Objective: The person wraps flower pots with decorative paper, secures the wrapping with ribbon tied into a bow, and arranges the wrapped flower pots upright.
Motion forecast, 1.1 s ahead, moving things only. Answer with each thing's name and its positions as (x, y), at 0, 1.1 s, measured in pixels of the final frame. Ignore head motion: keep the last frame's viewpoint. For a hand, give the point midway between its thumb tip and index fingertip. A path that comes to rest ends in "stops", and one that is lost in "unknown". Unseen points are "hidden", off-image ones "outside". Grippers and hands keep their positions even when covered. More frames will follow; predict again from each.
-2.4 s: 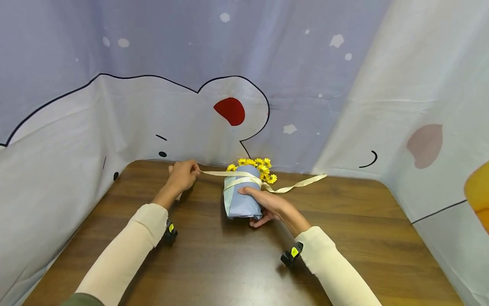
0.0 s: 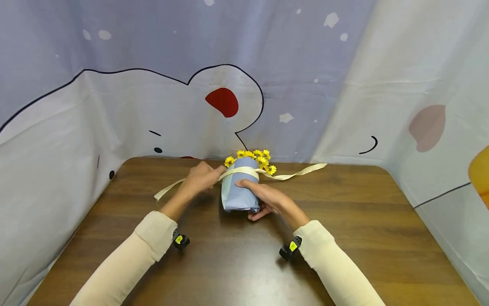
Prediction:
left hand: (222, 173) (240, 178)
right hand: (240, 191) (254, 186)

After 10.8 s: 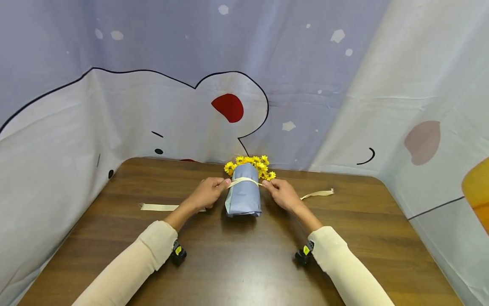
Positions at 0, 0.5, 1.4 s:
left hand: (227, 187) (226, 184) (244, 168)
right hand: (267, 187) (261, 186) (255, 193)

